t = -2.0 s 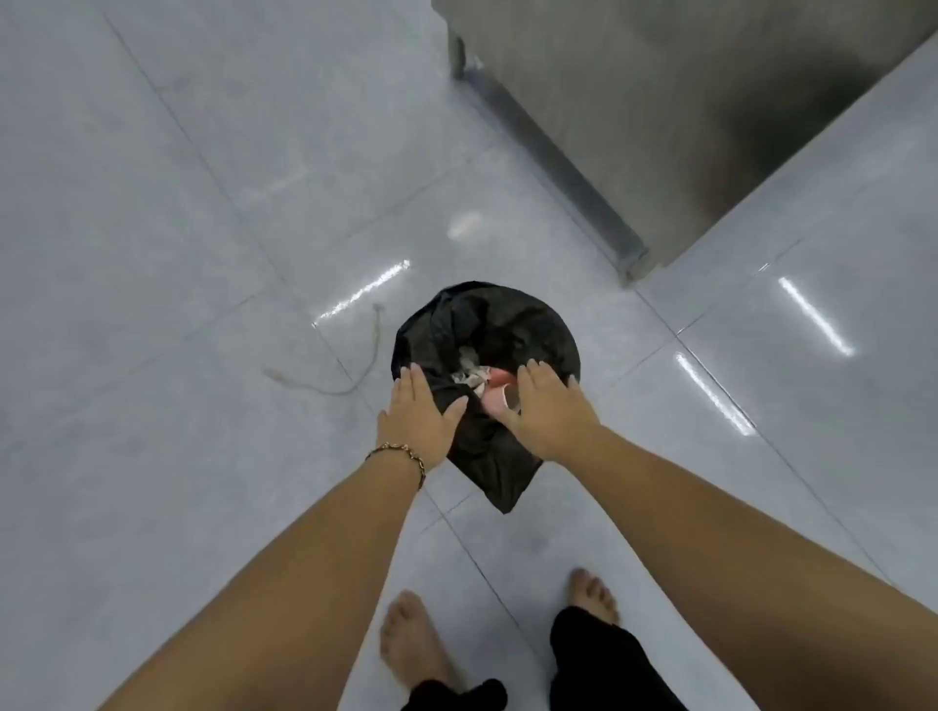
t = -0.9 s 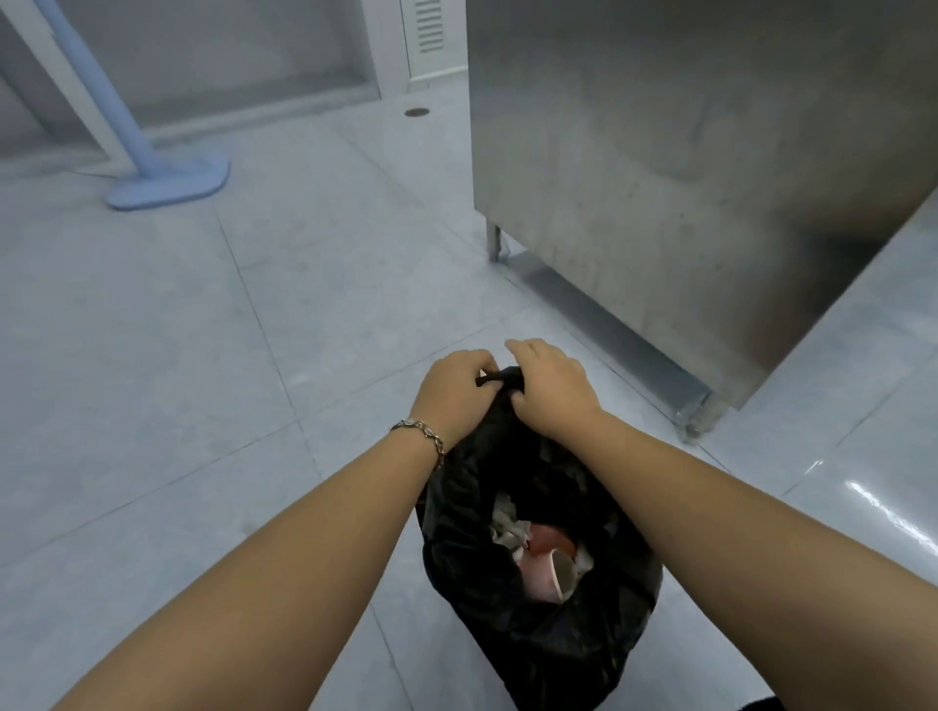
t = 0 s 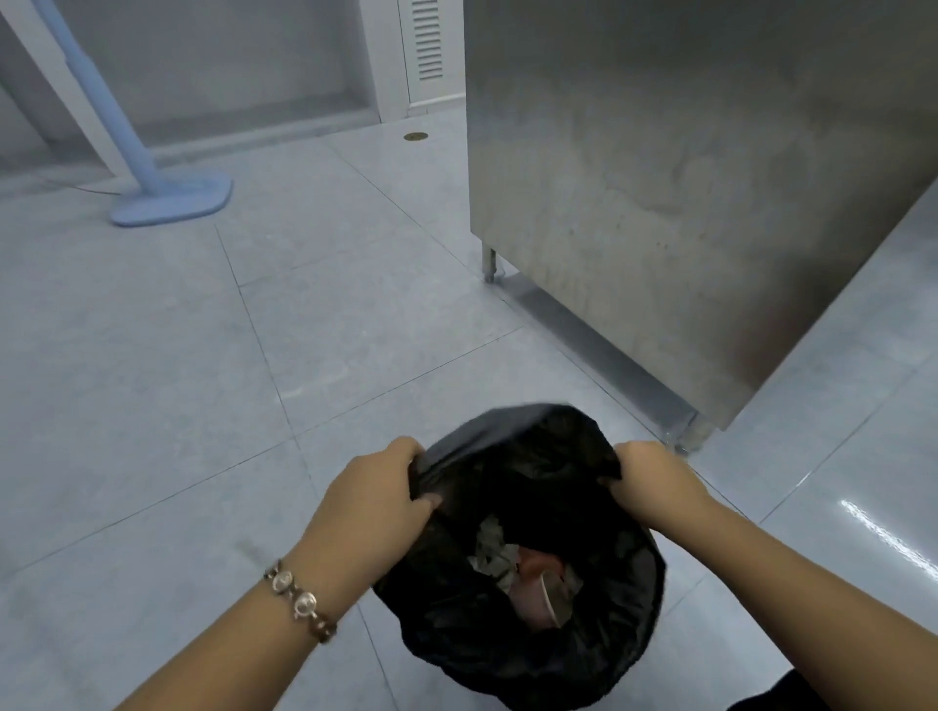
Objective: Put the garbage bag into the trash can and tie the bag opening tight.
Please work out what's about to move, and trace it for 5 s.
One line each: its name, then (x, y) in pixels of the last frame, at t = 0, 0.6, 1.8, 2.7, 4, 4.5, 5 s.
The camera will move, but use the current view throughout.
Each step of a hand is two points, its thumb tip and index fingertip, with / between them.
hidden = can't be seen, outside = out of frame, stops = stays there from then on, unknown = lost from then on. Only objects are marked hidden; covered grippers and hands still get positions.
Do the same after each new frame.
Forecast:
black garbage bag: (525, 554) (527, 566) (512, 555) (513, 557) (526, 537) (534, 537) (526, 571)
left hand: (443, 487)/(432, 462) (516, 410)/(518, 412) (477, 449)/(494, 441) (478, 453)/(501, 444) (470, 448)/(481, 458) (492, 457)/(516, 467) (512, 462)/(528, 477)
right hand: (610, 475)/(620, 489) (547, 546)/(589, 487) (544, 644)/(551, 654) (538, 534)/(540, 541) (600, 514)/(621, 532) (532, 449)/(520, 408) (479, 544)/(471, 441)

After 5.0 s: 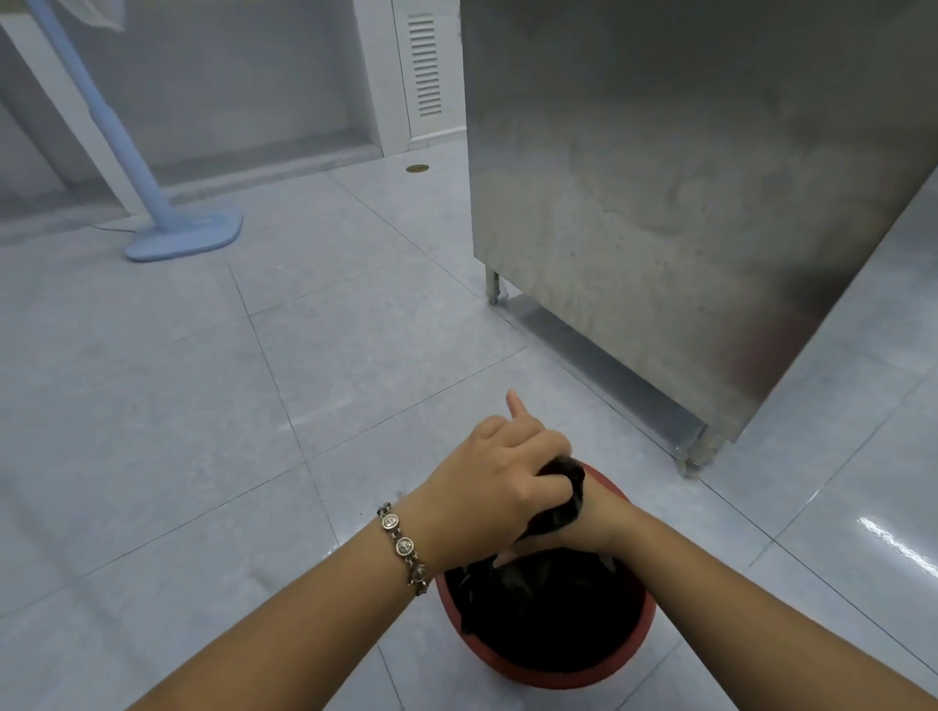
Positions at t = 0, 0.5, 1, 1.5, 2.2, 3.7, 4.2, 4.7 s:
black garbage bag: (545, 583) (553, 555) (551, 559) (537, 566) (517, 532) hidden hidden (519, 507)
pale plastic string: (270, 582) (270, 582) (270, 582) (270, 582) (270, 582) (365, 524) (421, 496) (496, 533)
left hand: (527, 474)/(543, 489) (477, 551)/(477, 567) (511, 521)/(501, 523) (524, 507)/(526, 509) (519, 491)/(520, 441) (366, 499)/(371, 506) (466, 458)/(474, 464) (529, 564)/(529, 580)
right hand: (497, 557)/(486, 456) (520, 500)/(519, 432) (544, 508)/(546, 478) (535, 591)/(496, 509) (530, 562)/(520, 412) unknown

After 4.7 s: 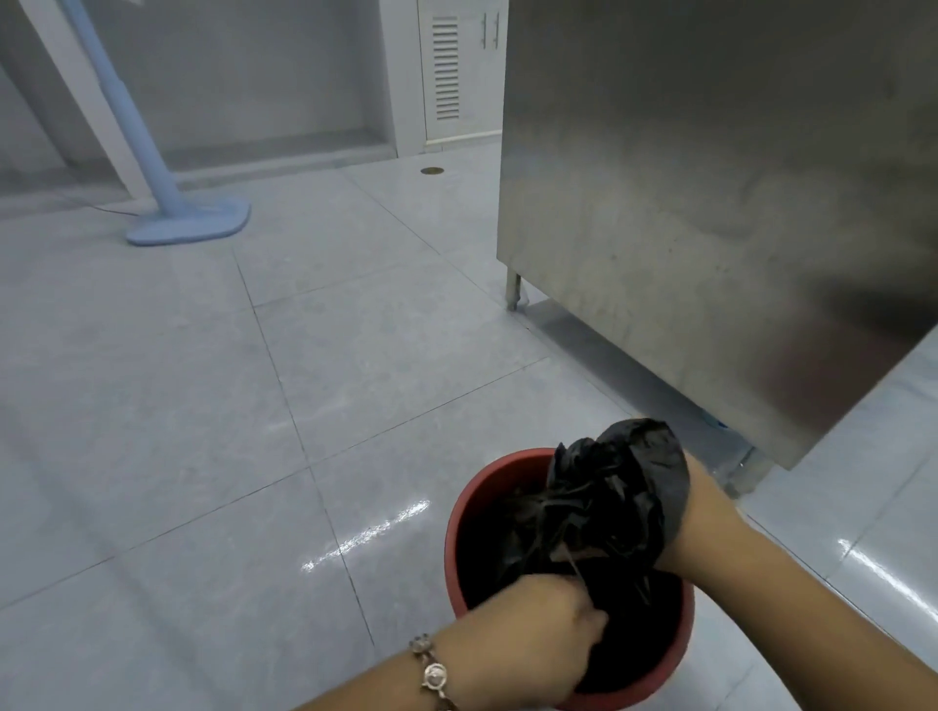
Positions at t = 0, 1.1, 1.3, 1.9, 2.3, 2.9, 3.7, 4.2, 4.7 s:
black garbage bag: (586, 535) (672, 525) (673, 548) (682, 554) (691, 558) (719, 587) (694, 579) (684, 562) (712, 568)
pale plastic string: (575, 569) (642, 632) (622, 631) (637, 610) (660, 635) (668, 615) (635, 601) (622, 557) (633, 563)
left hand: (603, 607)/(597, 625) (654, 546)/(667, 573) (662, 606)/(668, 580) (615, 547)/(622, 593) (629, 579)/(633, 596) (616, 608)/(633, 581) (575, 582)/(612, 594) (607, 565)/(603, 557) (602, 470)/(605, 537)
right hand: (597, 501)/(625, 508) (625, 557)/(611, 544) (622, 560)/(616, 550) (630, 582)/(633, 571) (622, 596)/(619, 609) (650, 562)/(636, 568) (623, 591)/(658, 603) (633, 544)/(642, 562) (625, 527)/(621, 557)

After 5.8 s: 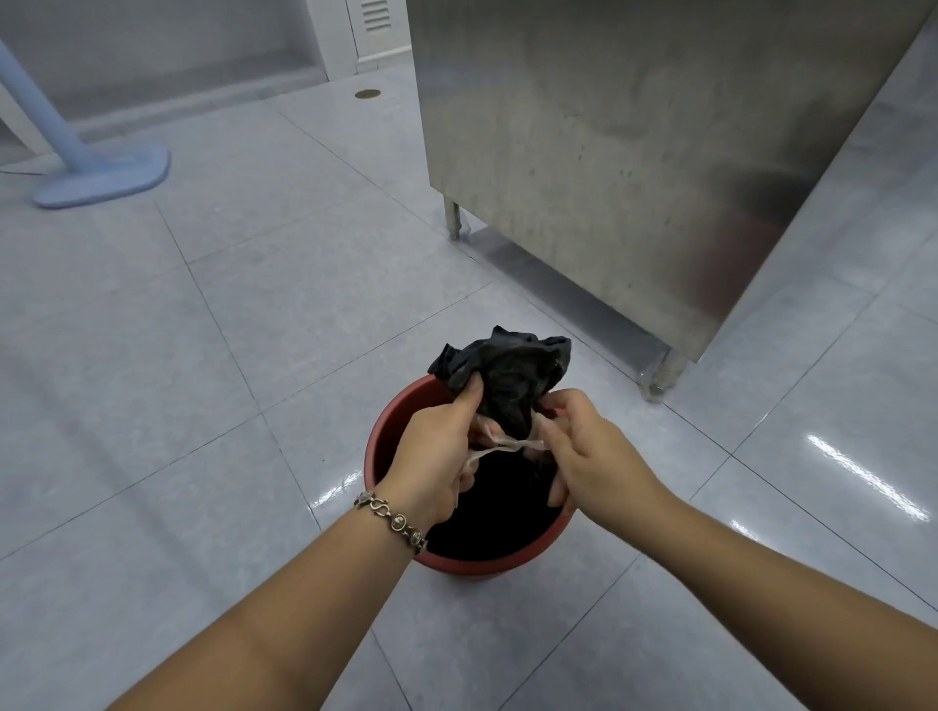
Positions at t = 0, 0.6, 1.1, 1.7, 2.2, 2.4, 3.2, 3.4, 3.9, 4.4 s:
black garbage bag: (501, 432) (469, 456) (469, 456) (469, 456) (469, 456) (469, 456) (469, 456) (469, 456) (469, 456) (472, 469)
pale plastic string: (507, 444) (461, 447) (442, 430) (483, 487) (454, 486) (447, 490) (468, 478) (462, 469) (429, 448) (561, 474)
left hand: (482, 369)/(500, 432) (431, 444)/(438, 438) (369, 427)/(363, 437) (458, 513)/(479, 514) (473, 480)/(470, 503) (472, 482)/(469, 497) (475, 501)/(481, 475) (469, 492)/(476, 477) (383, 463)/(384, 458) (502, 463)/(477, 357)
right hand: (535, 411)/(533, 406) (552, 475)/(559, 485) (585, 420)/(599, 436) (510, 514)/(517, 506) (479, 489)/(479, 482) (474, 476)/(486, 478) (477, 504)/(472, 480) (481, 459)/(469, 464) (581, 426)/(582, 453) (530, 425)/(510, 403)

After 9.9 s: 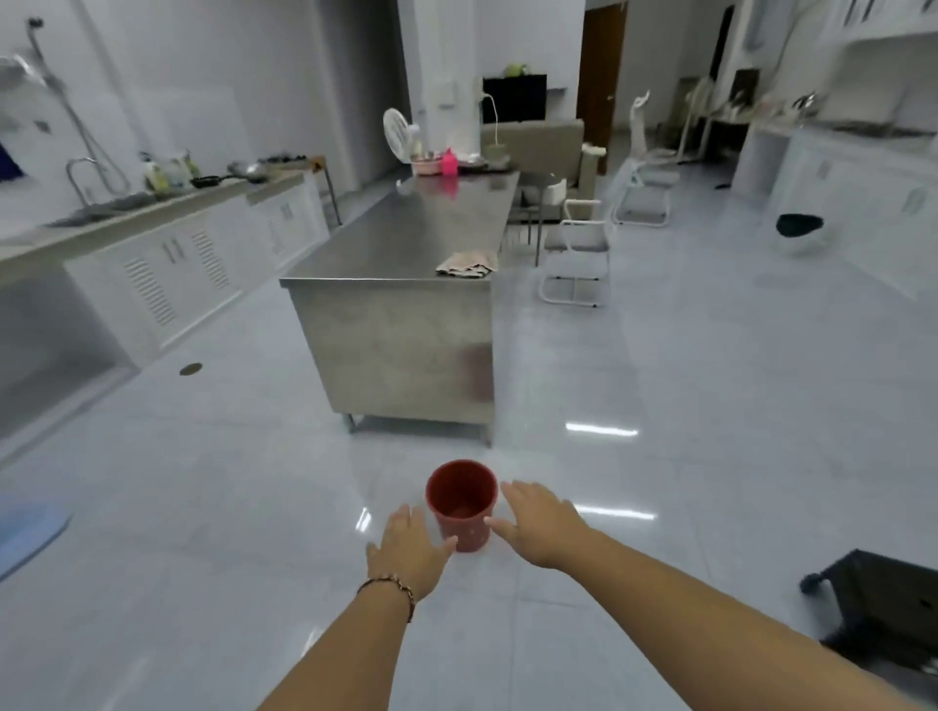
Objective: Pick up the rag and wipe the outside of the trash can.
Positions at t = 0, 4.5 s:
red plastic trash can: (462, 504) (471, 462)
beige rag: (467, 264) (477, 452)
left hand: (451, 532)/(416, 500) (441, 463)/(454, 470)
right hand: (486, 516)/(500, 483) (451, 458)/(440, 455)

